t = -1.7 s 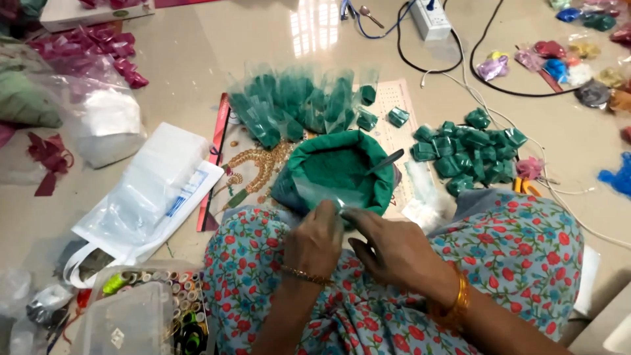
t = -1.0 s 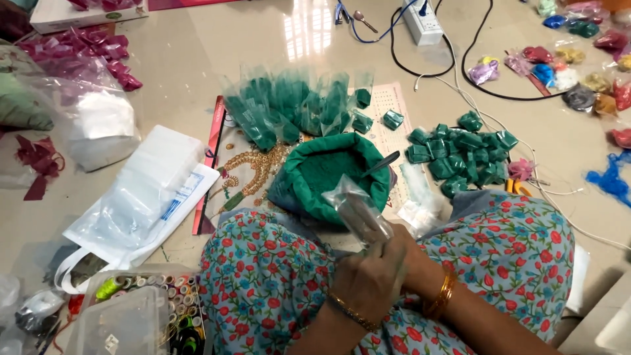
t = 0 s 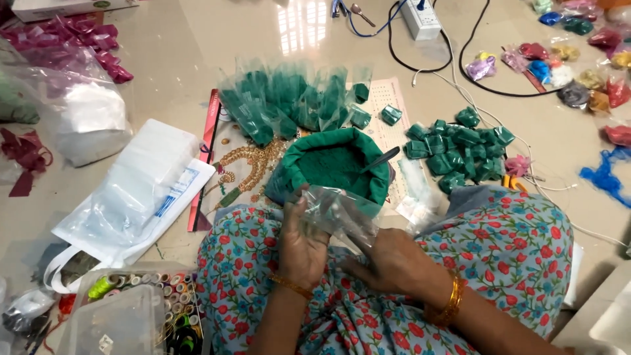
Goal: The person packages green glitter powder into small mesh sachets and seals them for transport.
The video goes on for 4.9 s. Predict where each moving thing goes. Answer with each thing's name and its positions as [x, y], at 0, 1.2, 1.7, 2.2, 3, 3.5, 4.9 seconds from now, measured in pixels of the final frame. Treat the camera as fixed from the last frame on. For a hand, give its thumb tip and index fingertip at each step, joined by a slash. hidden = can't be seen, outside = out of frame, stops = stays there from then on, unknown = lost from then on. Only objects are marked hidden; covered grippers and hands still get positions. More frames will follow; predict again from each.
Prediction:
clear plastic sachet: [337, 215] [283, 175] [300, 171] [301, 167] [308, 170] [313, 172] [331, 158]
metal spoon: [379, 161] [367, 153] [359, 163] [371, 160] [382, 148] [381, 149] [366, 157]
left hand: [301, 200]/[305, 186] [264, 177]/[278, 169] [278, 175]/[281, 172] [276, 176]/[277, 173] [278, 178]/[276, 172] [283, 177]/[281, 174] [302, 164]/[323, 159]
right hand: [346, 266]/[342, 206] [375, 156]/[375, 148] [376, 154]/[374, 154] [389, 149]/[388, 148] [407, 138]/[405, 137] [404, 136]/[403, 135] [389, 133]/[390, 122]

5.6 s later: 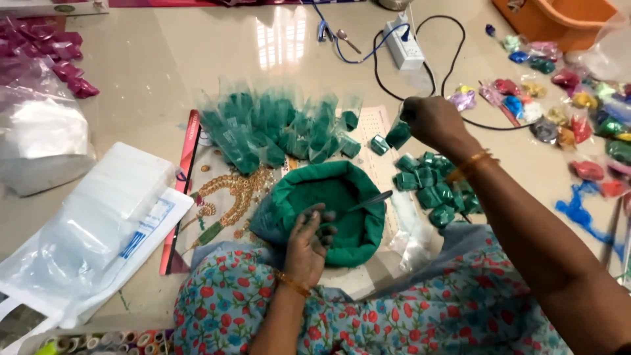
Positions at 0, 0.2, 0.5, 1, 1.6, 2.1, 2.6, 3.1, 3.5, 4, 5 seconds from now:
clear plastic sachet: [400, 129] [381, 113] [357, 123] [363, 127] stops
clear plastic sachet: hidden hidden hidden hidden hidden hidden hidden hidden [399, 207] [373, 243] [352, 263]
left hand: [314, 216]/[320, 207] [306, 213]/[314, 205] [305, 212]/[314, 203] [303, 215]/[316, 206] [301, 217]/[315, 208] [293, 215]/[310, 205] [294, 212]/[309, 201] [324, 229]/[329, 215] [355, 245]/[353, 233] [353, 254]/[346, 258] [358, 262]/[353, 271]
right hand: [406, 118]/[407, 115] [391, 108]/[389, 107] [363, 115]/[363, 108] [349, 156]/[357, 140] [374, 170]/[372, 149] [413, 172]/[410, 156] [408, 222]/[409, 206] [397, 239]/[386, 216] [428, 200]/[428, 198] [392, 221]/[395, 215] [364, 261]/[363, 260]

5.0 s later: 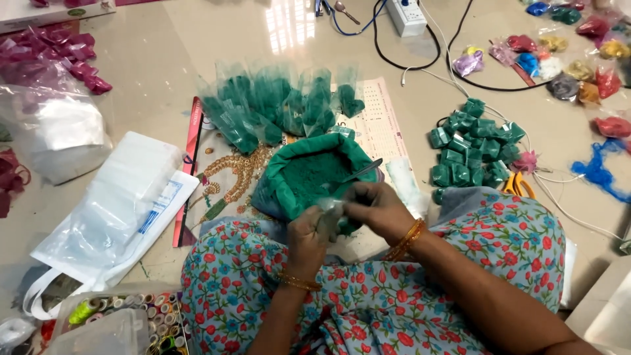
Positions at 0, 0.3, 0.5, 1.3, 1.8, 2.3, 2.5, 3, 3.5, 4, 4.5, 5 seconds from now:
clear plastic sachet: [331, 215] [340, 184] [327, 187] [329, 189] [350, 207] [340, 210] [341, 209] [338, 208] [332, 208] [338, 219] [332, 223] [327, 214]
left hand: [334, 212]/[335, 222] [326, 209]/[312, 192] [322, 204]/[313, 203] [361, 224]/[357, 221] [388, 242]/[390, 218] [298, 195]/[305, 188] [293, 195]/[305, 184] [297, 202]/[300, 186] [290, 205]/[302, 190] [284, 206]/[310, 186] [291, 204]/[307, 187] [274, 202]/[305, 190]
right hand: [341, 212]/[342, 212] [347, 210]/[353, 200] [348, 206]/[352, 196] [353, 251]/[352, 239] [353, 241]/[332, 199] [350, 252]/[320, 207] [350, 241]/[326, 200] [364, 222]/[349, 212] [364, 227]/[360, 218] [359, 257]/[333, 228] [332, 275]/[311, 218] [359, 237]/[344, 213]

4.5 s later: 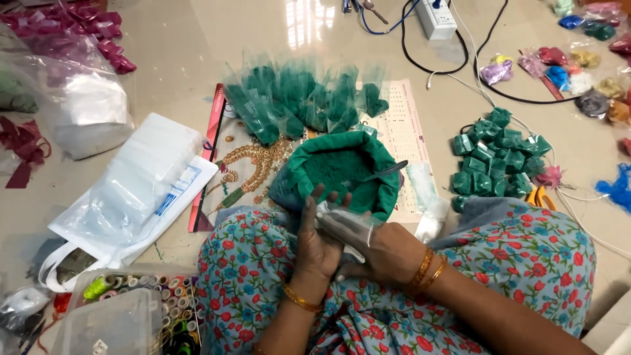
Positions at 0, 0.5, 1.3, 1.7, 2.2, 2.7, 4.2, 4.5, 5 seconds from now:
clear plastic sachet: [344, 225] [339, 215] [338, 200] [348, 203] [298, 181] [294, 178] [308, 210] [307, 183] [319, 194]
metal spoon: [383, 173] [383, 173] [383, 173] [383, 173] [382, 172] [366, 167] [383, 175] [390, 171] [387, 171]
left hand: [304, 202]/[320, 186] [287, 198]/[317, 188] [287, 185]/[314, 178] [314, 187]/[332, 182] [265, 186]/[282, 176] [260, 186]/[278, 172] [277, 183]/[295, 186] [260, 173]/[274, 170] [293, 165]/[274, 163]
right hand: [342, 277]/[324, 218] [371, 241]/[357, 215] [371, 193]/[368, 181] [375, 193]/[368, 182] [384, 170]/[393, 157] [372, 177]/[370, 166] [401, 165]/[400, 164] [412, 161]/[411, 160] [406, 162]/[405, 160]

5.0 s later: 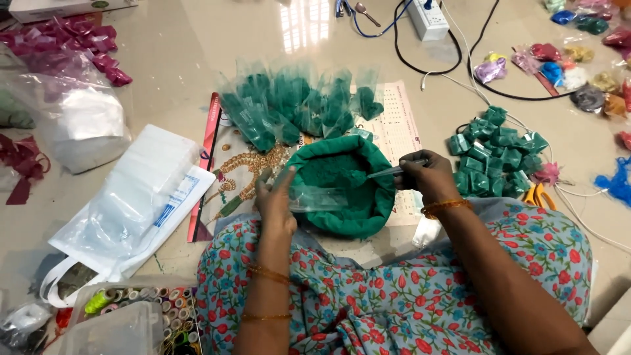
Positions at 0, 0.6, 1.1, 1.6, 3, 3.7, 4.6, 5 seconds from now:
clear plastic sachet: [317, 198] [310, 188] [315, 179] [336, 179] [347, 179] [390, 94] [376, 121] [376, 121]
metal spoon: [385, 173] [398, 163] [404, 160] [396, 164] hidden [381, 180] stops
left hand: [289, 171]/[271, 168] [279, 182]/[286, 185] [276, 176]/[284, 174] [298, 169]/[303, 166] [315, 176]/[340, 173] [290, 173]/[301, 168] [308, 186]/[277, 162] [298, 191]/[266, 173]
right hand: [404, 163]/[402, 161] [418, 153]/[417, 151] [428, 148]/[427, 147] [415, 151]/[414, 150] [353, 189]/[359, 160] [398, 90]/[399, 90] [440, 189]/[444, 184] [440, 209]/[439, 195]

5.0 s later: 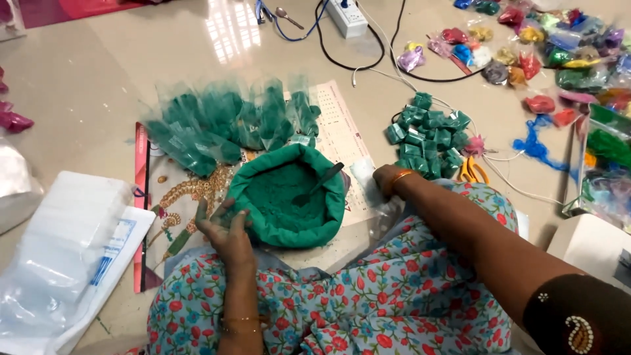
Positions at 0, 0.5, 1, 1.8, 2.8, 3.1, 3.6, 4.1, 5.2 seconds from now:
clear plastic sachet: hidden [369, 133] [322, 231] [323, 252] [318, 246] [313, 252] [320, 231] [316, 224] [318, 246]
left hand: [241, 212]/[204, 199] [275, 213]/[247, 195] [322, 236]/[310, 207] [317, 247]/[320, 233] [315, 246]/[314, 233] [311, 252]/[311, 241] [323, 250]/[310, 236] [308, 243]/[313, 238] [310, 245]/[317, 239]
right hand: [386, 201]/[383, 188] [395, 132]/[402, 129] [340, 229]/[347, 219] [334, 246]/[340, 235] [332, 232]/[338, 230] [332, 234]/[332, 231] [328, 246]/[347, 237] [328, 245]/[338, 238] [334, 227]/[335, 231]

